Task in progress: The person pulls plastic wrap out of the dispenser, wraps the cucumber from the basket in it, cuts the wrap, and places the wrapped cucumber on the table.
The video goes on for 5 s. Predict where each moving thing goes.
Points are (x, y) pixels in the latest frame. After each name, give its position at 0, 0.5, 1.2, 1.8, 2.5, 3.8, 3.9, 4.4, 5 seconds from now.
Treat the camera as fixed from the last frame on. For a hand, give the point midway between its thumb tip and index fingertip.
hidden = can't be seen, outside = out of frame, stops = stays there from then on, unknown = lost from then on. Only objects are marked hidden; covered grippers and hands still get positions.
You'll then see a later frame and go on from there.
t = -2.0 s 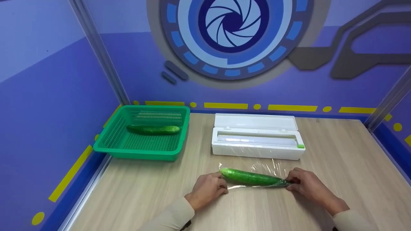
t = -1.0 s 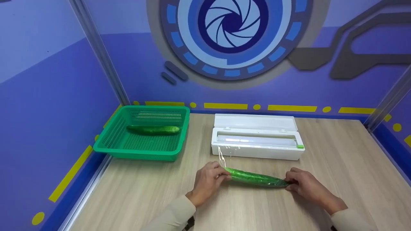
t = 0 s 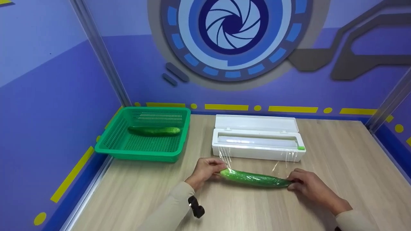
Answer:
left hand: (228, 167) (230, 171) (228, 174) (232, 177) stops

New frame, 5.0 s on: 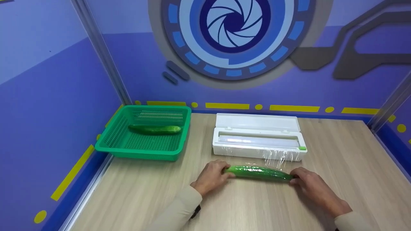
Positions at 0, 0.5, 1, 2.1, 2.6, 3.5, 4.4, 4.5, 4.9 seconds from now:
clear plastic wrap sheet: (259, 160) (259, 160) (259, 161) (261, 161) (263, 161) (265, 162) (266, 162) stops
left hand: (234, 174) (234, 174) (234, 176) (232, 177) (232, 178) (232, 178) (238, 169) (240, 167) (251, 155)
right hand: (291, 180) (291, 179) (291, 179) (303, 157) (300, 146) stops

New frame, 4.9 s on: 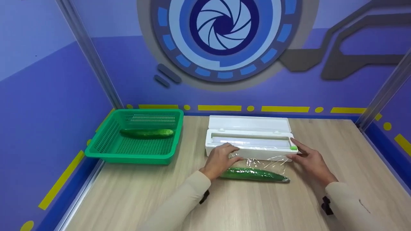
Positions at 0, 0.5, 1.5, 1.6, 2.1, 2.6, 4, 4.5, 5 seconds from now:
green slide cutter tab: (293, 148) (293, 148) (293, 148) (293, 148) (293, 148) (294, 148) (288, 148) (288, 148) (285, 148)
left hand: (244, 156) (256, 143) (278, 139) (280, 139) (283, 143) (293, 148) (289, 149) (288, 149) (283, 149)

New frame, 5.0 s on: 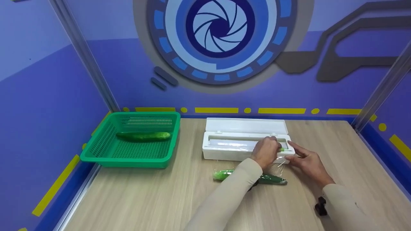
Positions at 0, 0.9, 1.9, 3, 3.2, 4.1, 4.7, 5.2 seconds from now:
green slide cutter tab: (282, 150) (280, 150) (263, 148) (226, 147) (225, 147) (213, 146) (210, 146) (209, 146)
left hand: (281, 151) (276, 153) (260, 152) (227, 148) (227, 148) (215, 148) (212, 148) (210, 148)

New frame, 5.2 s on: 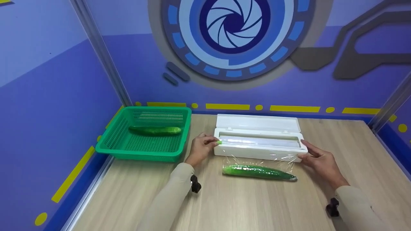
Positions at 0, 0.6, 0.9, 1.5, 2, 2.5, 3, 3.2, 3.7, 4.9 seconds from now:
clear plastic wrap sheet: (260, 160) (260, 160) (259, 159) (261, 159) (261, 161) (262, 165) (261, 170) stops
left hand: (221, 144) (221, 143) (226, 147) (227, 152) (225, 153) (225, 160) (224, 168) (224, 171) (225, 177) (233, 168)
right hand: (302, 150) (302, 150) (302, 150) (300, 156) (302, 160) (303, 165) (305, 173) (305, 176) (300, 181) (292, 178)

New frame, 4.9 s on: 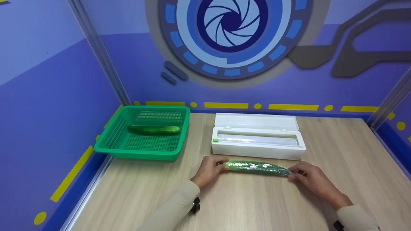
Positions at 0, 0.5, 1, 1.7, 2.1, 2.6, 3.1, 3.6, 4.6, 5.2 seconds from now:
green cucumber: (258, 167) (259, 169) (258, 171) (256, 173) (257, 173) (256, 171) (257, 171) (257, 172) (258, 171) (265, 172)
clear plastic wrap sheet: (258, 167) (259, 169) (258, 171) (256, 173) (257, 173) (256, 171) (257, 171) (257, 172) (258, 171) (265, 172)
left hand: (232, 166) (231, 166) (231, 167) (229, 168) (229, 170) (230, 169) (231, 170) (232, 172) (231, 168) (240, 172)
right hand: (290, 176) (291, 175) (289, 176) (291, 179) (288, 179) (289, 180) (290, 177) (291, 176) (292, 175) (300, 174)

